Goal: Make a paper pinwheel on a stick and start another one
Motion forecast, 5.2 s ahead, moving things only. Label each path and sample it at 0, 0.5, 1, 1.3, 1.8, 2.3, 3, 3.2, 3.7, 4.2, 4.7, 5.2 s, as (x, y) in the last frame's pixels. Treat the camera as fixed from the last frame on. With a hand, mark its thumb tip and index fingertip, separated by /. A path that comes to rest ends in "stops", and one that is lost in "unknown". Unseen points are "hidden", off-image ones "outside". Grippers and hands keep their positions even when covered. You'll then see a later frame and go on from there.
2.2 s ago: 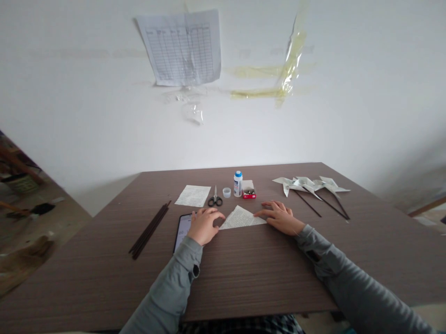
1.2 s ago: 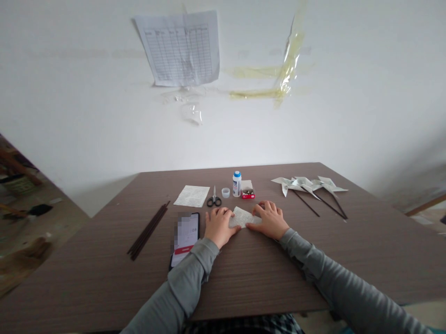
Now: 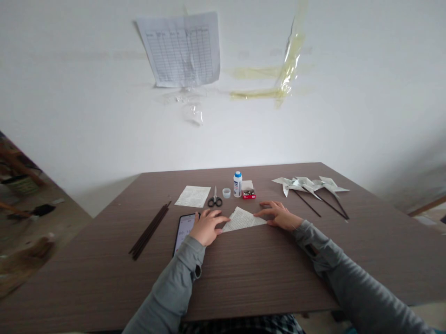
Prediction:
left hand: (215, 230)/(228, 222) (228, 229)/(233, 222) (239, 226)/(233, 221) (236, 227)/(233, 218) (230, 228)/(231, 220) (220, 228)/(228, 221) (214, 230)/(227, 221) (214, 230)/(227, 222) (225, 226)/(230, 220) stops
right hand: (269, 223)/(253, 217) (251, 224)/(251, 216) (242, 224)/(249, 216) (244, 225)/(250, 215) (250, 225)/(250, 215) (260, 224)/(252, 215) (268, 223)/(255, 216) (270, 223)/(255, 216) (257, 218)/(252, 212) stops

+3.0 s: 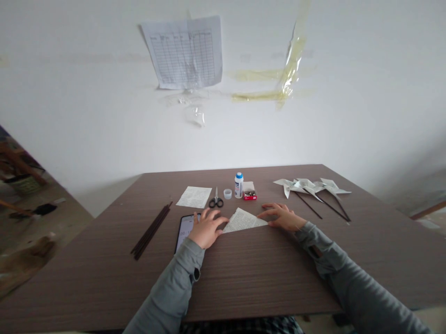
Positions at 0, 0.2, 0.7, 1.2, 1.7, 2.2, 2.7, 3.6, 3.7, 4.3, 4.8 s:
left hand: (215, 231)/(228, 223) (216, 231)/(228, 223) (226, 227)/(232, 221) (227, 228)/(232, 222) (227, 228)/(233, 222) (226, 228)/(235, 219) (226, 229)/(236, 222) (227, 216)/(235, 223) (229, 219)/(236, 226) (229, 227)/(237, 223) (234, 228)/(240, 217)
right hand: (269, 225)/(256, 217) (271, 225)/(256, 218) (258, 220)/(253, 214) (259, 220)/(253, 216) (259, 219)/(253, 215) (259, 219)/(252, 215) (259, 219)/(253, 215) (260, 214)/(264, 224) (260, 218)/(263, 225) (258, 221)/(247, 222) (249, 229)/(236, 217)

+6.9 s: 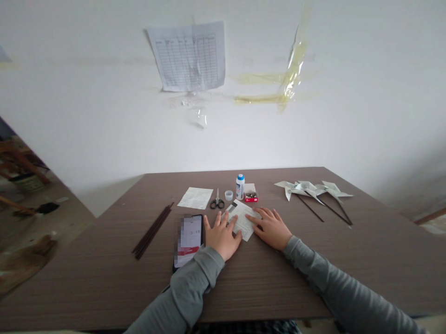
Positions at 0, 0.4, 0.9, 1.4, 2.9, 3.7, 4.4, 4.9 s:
square sheet of printed paper: (242, 220) (242, 220) (243, 220) (243, 220) (247, 229) (247, 228) (247, 221) (246, 218)
left hand: (236, 231)/(238, 217) (236, 230)/(228, 215) (236, 229)/(222, 216) (228, 229)/(230, 217) (236, 235)/(240, 226) (238, 237)/(241, 227) (238, 226)/(239, 231) (233, 223)/(236, 229)
right hand: (253, 227)/(242, 217) (259, 223)/(254, 215) (262, 221)/(257, 217) (260, 221)/(262, 228) (260, 230)/(249, 227) (257, 240)/(248, 228) (257, 225)/(254, 229) (258, 223)/(258, 226)

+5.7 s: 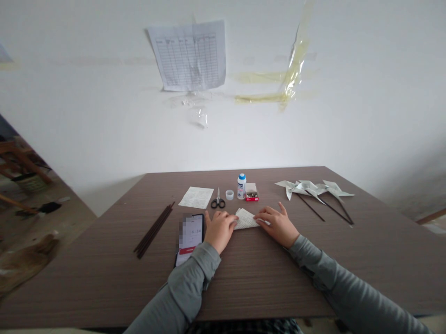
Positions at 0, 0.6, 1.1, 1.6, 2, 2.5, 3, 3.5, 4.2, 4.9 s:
right hand: (258, 219)/(252, 220) (257, 218)/(251, 217) (256, 220)/(250, 220) (256, 219)/(250, 221) (255, 219)/(249, 221) (256, 220)/(250, 221) (255, 220)/(250, 223) (249, 222)/(251, 222) (250, 223)/(250, 217) (259, 222)/(258, 212)

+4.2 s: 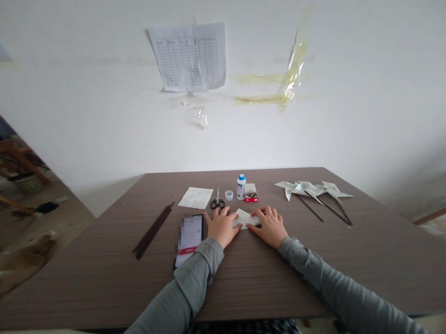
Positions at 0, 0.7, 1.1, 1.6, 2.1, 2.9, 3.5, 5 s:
left hand: (238, 225)/(240, 218) (237, 225)/(239, 218) (237, 225)/(239, 218) (237, 225)/(239, 219) (238, 225)/(239, 218) (236, 228)/(237, 220) (225, 229)/(228, 230) (239, 229)/(237, 223)
right hand: (249, 224)/(250, 217) (258, 222)/(258, 213) (264, 222)/(262, 214) (269, 223)/(260, 213) (253, 223)/(250, 220) (249, 226)/(245, 216) stops

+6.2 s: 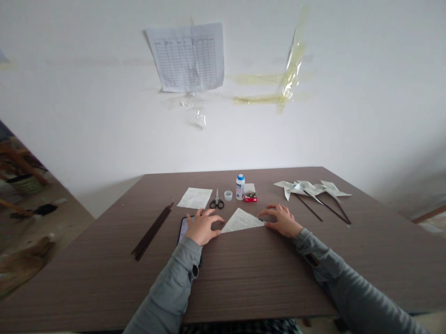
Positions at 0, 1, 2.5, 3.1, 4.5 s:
left hand: (217, 233)/(224, 225) (237, 227)/(230, 218) (219, 231)/(218, 222) (215, 233)/(219, 218) (235, 227)/(232, 217)
right hand: (266, 224)/(257, 217) (244, 226)/(252, 220) (264, 224)/(257, 219) (265, 223)/(257, 222) (246, 226)/(249, 216)

